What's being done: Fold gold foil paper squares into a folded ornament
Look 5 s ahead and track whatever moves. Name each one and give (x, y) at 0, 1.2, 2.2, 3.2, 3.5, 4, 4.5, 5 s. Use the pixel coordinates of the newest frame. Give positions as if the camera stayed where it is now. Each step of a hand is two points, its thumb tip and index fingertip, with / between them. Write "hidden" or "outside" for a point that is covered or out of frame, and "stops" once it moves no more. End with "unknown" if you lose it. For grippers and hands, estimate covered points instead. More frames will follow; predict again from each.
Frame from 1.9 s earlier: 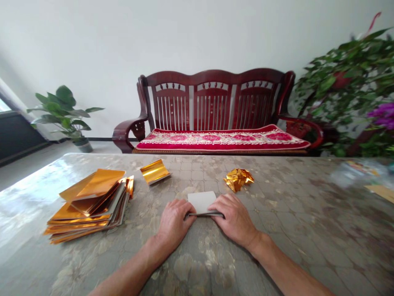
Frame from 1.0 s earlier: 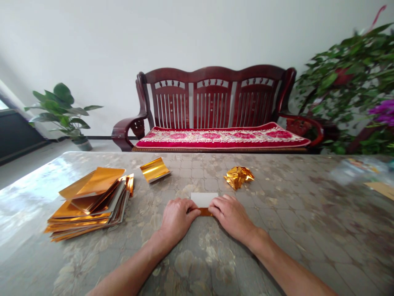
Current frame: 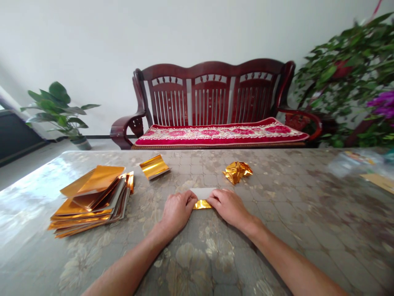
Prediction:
left hand: (194, 199)/(195, 203) (189, 209)/(195, 211) (197, 210)/(196, 213) (196, 204)/(191, 208) (196, 204)/(191, 208) (203, 214)/(205, 212) (202, 218)/(204, 216) (192, 225)/(200, 219)
right hand: (209, 199)/(211, 203) (215, 206)/(214, 211) (213, 206)/(212, 210) (212, 202)/(212, 202) (213, 202)/(212, 199) (212, 202)/(215, 203) (210, 210)/(209, 210) (220, 213)/(215, 211)

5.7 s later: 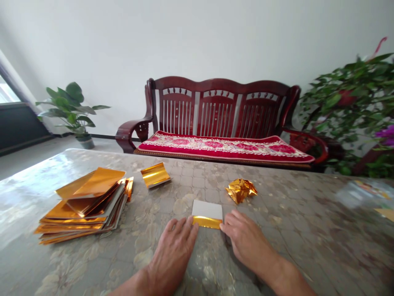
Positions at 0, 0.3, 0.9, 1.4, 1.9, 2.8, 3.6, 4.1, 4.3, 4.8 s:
left hand: (188, 241)/(200, 226) (186, 238)/(199, 225) (187, 230)/(195, 224) (197, 228)/(198, 231) (194, 227)/(200, 227) (196, 229)/(202, 228) (197, 224)/(198, 227) stops
right hand: (229, 228)/(224, 237) (233, 220)/(223, 224) (219, 225)/(220, 225) (216, 225)/(210, 225) (206, 221)/(206, 227) (208, 222)/(207, 228) (208, 222)/(207, 224) (220, 226)/(218, 213) (228, 227)/(224, 214) (230, 218)/(229, 221)

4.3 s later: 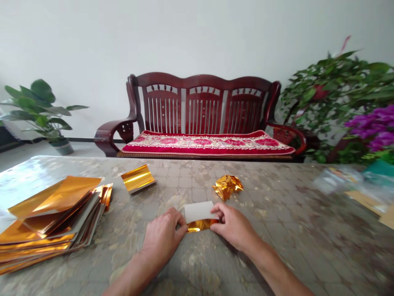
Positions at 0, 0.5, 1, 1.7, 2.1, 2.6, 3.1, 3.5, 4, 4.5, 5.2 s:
left hand: (183, 225)/(183, 230) (183, 225)/(183, 231) (184, 225)/(184, 231) (186, 225)/(192, 222) (187, 225)/(193, 223) (187, 226)/(192, 222) (195, 241)/(203, 234) (190, 242)/(202, 233) (195, 228)/(203, 224) (191, 226)/(194, 227) (199, 234)/(204, 231)
right hand: (215, 226)/(211, 213) (217, 216)/(216, 220) (218, 219)/(217, 216) (222, 222)/(217, 220) (216, 221)/(216, 221) (216, 222)/(218, 224) (217, 220)/(217, 218) (225, 214)/(217, 216) (223, 224)/(211, 228) (218, 217)/(209, 216) (212, 215)/(210, 212)

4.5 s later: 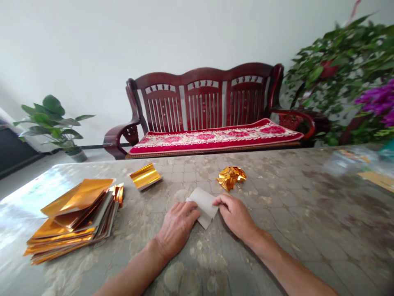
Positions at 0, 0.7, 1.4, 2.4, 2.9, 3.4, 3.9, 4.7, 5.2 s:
gold foil paper square with white backing: (202, 207) (204, 210) (208, 217) (207, 215) (203, 219) (202, 219) (200, 220) (202, 216) (198, 211)
left hand: (197, 215)/(199, 216) (204, 222)/(209, 219) (205, 231)/(212, 229) (205, 230)/(211, 228) (204, 232)/(209, 230) (202, 230)/(207, 231) (202, 231)/(205, 234) (201, 230)/(206, 226) (207, 226)/(201, 220)
right hand: (222, 206)/(213, 206) (216, 204)/(214, 202) (214, 206)/(211, 200) (214, 215)/(206, 199) (211, 218)/(199, 214) (212, 214)/(200, 204) (208, 220)/(198, 210) (215, 216)/(208, 216) (210, 226)/(199, 214)

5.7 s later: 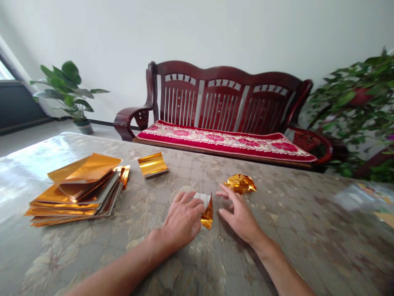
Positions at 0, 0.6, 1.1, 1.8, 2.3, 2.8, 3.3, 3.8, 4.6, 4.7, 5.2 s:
left hand: (198, 216)/(202, 217) (204, 220)/(202, 218) (194, 218)/(195, 225) (191, 213)/(183, 219) (189, 212)/(183, 219) (190, 213)/(183, 218) (192, 215)/(183, 218) (187, 213)/(184, 210) (195, 223)/(200, 221) (195, 224)/(202, 220) (194, 225)/(204, 220)
right hand: (225, 209)/(220, 184) (220, 213)/(214, 198) (216, 214)/(211, 219) (214, 212)/(218, 220) (214, 212)/(218, 218) (213, 211)/(217, 217) (213, 211)/(217, 217) (213, 212)/(217, 217) (213, 211)/(217, 213) (214, 211)/(217, 212) (216, 211)/(216, 205)

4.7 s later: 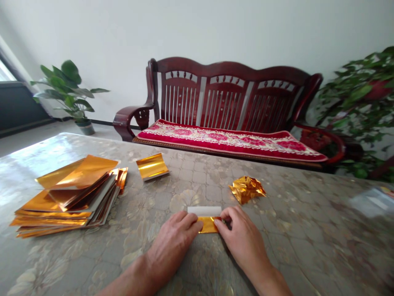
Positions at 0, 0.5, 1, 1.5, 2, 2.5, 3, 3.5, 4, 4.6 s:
left hand: (199, 235)/(206, 230) (197, 235)/(208, 230) (198, 236)/(210, 229) (196, 236)/(211, 229) (196, 236)/(212, 228) (197, 237)/(212, 230) (200, 237)/(213, 231) (188, 237)/(196, 230) (181, 246)/(193, 231) (188, 253)/(201, 236)
right hand: (219, 219)/(222, 220) (222, 219)/(222, 212) (226, 220)/(223, 212) (234, 224)/(226, 216) (233, 226)/(225, 215) (232, 226)/(223, 217) (229, 228)/(217, 226) (225, 230)/(214, 227) stops

